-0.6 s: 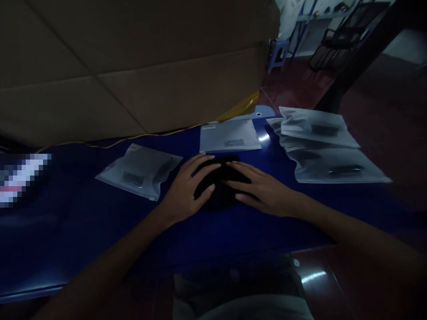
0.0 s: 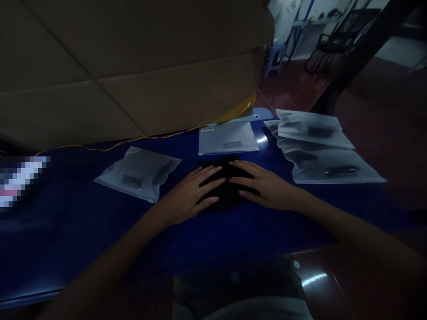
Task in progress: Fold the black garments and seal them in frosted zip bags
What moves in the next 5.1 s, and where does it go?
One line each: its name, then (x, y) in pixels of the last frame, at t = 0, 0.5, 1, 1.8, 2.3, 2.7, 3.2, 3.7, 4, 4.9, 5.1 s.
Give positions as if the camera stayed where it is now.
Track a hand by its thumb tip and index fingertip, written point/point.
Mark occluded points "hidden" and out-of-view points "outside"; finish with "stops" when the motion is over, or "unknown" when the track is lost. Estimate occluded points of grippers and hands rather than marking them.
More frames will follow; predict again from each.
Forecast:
black garment: (225, 184) (230, 183) (231, 181) (228, 181) (224, 176) (226, 181) (224, 187) (223, 195) (223, 199) (236, 188) (232, 188)
frosted zip bag: (228, 139) (228, 139) (228, 139) (228, 139) (227, 138) (218, 147) (217, 151) (225, 155) (227, 158) (230, 165) (229, 165)
left hand: (217, 199)/(228, 178) (218, 215)/(233, 188) (225, 215)/(237, 191) (224, 208)/(236, 184) (211, 178)/(210, 153) (207, 175)/(206, 156) (196, 174)/(208, 168) (204, 179)/(211, 174) (209, 183)/(216, 177) (219, 189)/(221, 189) (217, 188)/(220, 188)
right hand: (240, 194)/(227, 181) (243, 182)/(236, 176) (244, 179)/(240, 155) (243, 183)/(228, 177) (240, 181)/(233, 166) (250, 178)/(235, 173) (247, 184)/(233, 182) (244, 195)/(238, 196) (238, 199)/(230, 200) (252, 173)/(240, 166) (248, 178)/(233, 171)

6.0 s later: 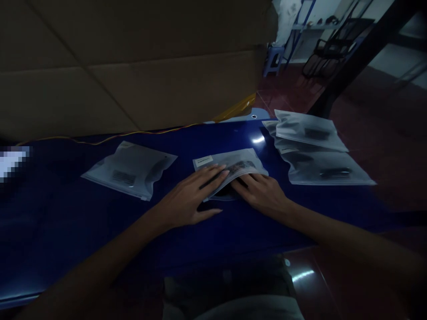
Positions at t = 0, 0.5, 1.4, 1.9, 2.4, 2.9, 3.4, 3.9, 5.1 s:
black garment: (230, 183) (239, 178) (236, 176) (223, 167) (220, 170) (222, 180) (221, 184) (222, 183) (242, 182)
frosted zip bag: (230, 172) (237, 174) (236, 173) (223, 164) (220, 166) (222, 178) (221, 182) (222, 180) (244, 180)
left hand: (218, 203)/(232, 173) (213, 195)/(232, 185) (210, 192)/(234, 183) (199, 183)/(224, 175) (202, 190)/(222, 184) (218, 203)/(223, 165) unknown
right hand: (240, 179)/(230, 177) (229, 210)/(224, 207) (233, 197)/(232, 200) (250, 169)/(248, 174) (255, 171)/(253, 163) (230, 203)/(224, 165) (227, 211)/(221, 170) (225, 212)/(220, 169) (237, 189)/(226, 183)

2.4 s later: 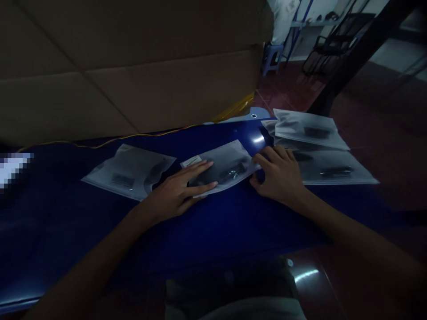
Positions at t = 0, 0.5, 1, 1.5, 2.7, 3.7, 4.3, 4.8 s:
black garment: (219, 172) (221, 182) (220, 186) (221, 184) (240, 184) (301, 153) (296, 154) (296, 154)
frosted zip bag: (219, 168) (221, 180) (220, 183) (221, 182) (242, 181) (304, 152) (298, 154) (298, 154)
black garment: (131, 171) (131, 171) (131, 171) (131, 171) (131, 171) (172, 163) (191, 169) (194, 172)
frosted zip bag: (129, 171) (129, 171) (129, 171) (129, 171) (129, 171) (171, 163) (190, 169) (193, 173)
left hand: (201, 192)/(221, 185) (217, 205)/(221, 167) unknown
right hand: (255, 171)/(252, 163) (229, 204)/(222, 167) (227, 212)/(220, 171) (225, 213)/(219, 170) (236, 190)/(225, 185) (265, 163)/(276, 138) (232, 192)/(229, 188) (231, 197)/(231, 202)

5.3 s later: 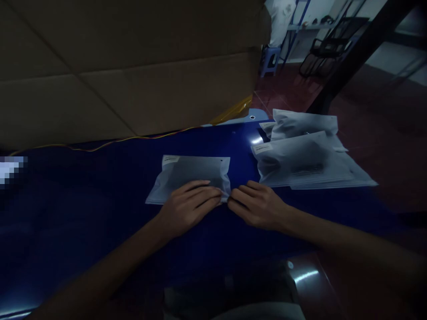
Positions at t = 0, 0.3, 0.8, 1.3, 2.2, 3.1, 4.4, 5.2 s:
black garment: (192, 178) (202, 171) (214, 166) (213, 164) (222, 168) (223, 191) (217, 202) (219, 199)
frosted zip bag: (191, 179) (202, 172) (214, 166) (213, 164) (222, 169) (223, 181) (204, 153) (207, 141)
left hand: (216, 201)/(224, 200) (210, 193)/(214, 194) (195, 192)/(198, 191) (199, 193)/(195, 187) (198, 198)/(211, 187) (208, 199)/(218, 181) (188, 175)/(199, 171) (213, 209)/(212, 160)
right hand: (232, 199)/(233, 205) (242, 188)/(242, 193) (258, 172)/(256, 177) (252, 172)/(251, 172) (236, 192)/(224, 186) (233, 203)/(225, 196) (229, 221)/(222, 202) (232, 185)/(228, 183)

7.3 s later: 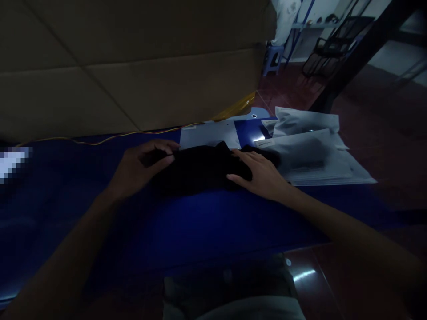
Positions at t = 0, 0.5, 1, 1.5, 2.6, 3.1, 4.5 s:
black garment: (208, 169) (210, 187) (204, 204) (206, 204) (208, 200) (209, 200) (213, 189)
left hand: (175, 159)/(171, 157) (164, 252)/(180, 241) (202, 198)/(210, 172) (202, 233)/(214, 179) (197, 226)/(202, 171) (200, 226)/(208, 174) (199, 237)/(181, 239)
right hand: (229, 175)/(229, 150) (243, 181)/(236, 183) (241, 222)/(242, 217) (245, 193)/(243, 191) (231, 190)/(222, 164) (233, 190)/(224, 163) (243, 209)/(243, 215)

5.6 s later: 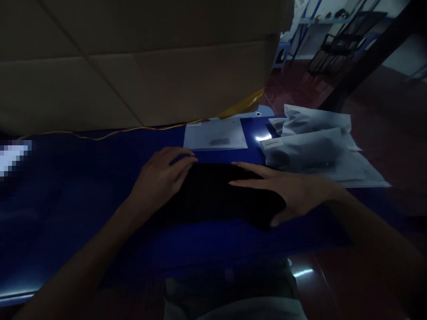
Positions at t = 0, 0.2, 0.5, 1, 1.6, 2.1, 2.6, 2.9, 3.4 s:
black garment: (215, 192) (224, 187) (225, 182) (225, 181) (230, 185) (247, 191) (225, 199) (223, 194) (224, 189)
left hand: (192, 166)/(199, 160) (214, 205)/(225, 176) (215, 210)/(226, 178) (198, 189)/(210, 168) unknown
right hand: (272, 224)/(233, 179) (253, 187)/(232, 165) (249, 169)/(240, 152) (251, 168)/(253, 159) (256, 168)/(254, 158) (258, 165)/(254, 157) (243, 188)/(238, 181) (235, 204)/(220, 196) (239, 196)/(217, 182)

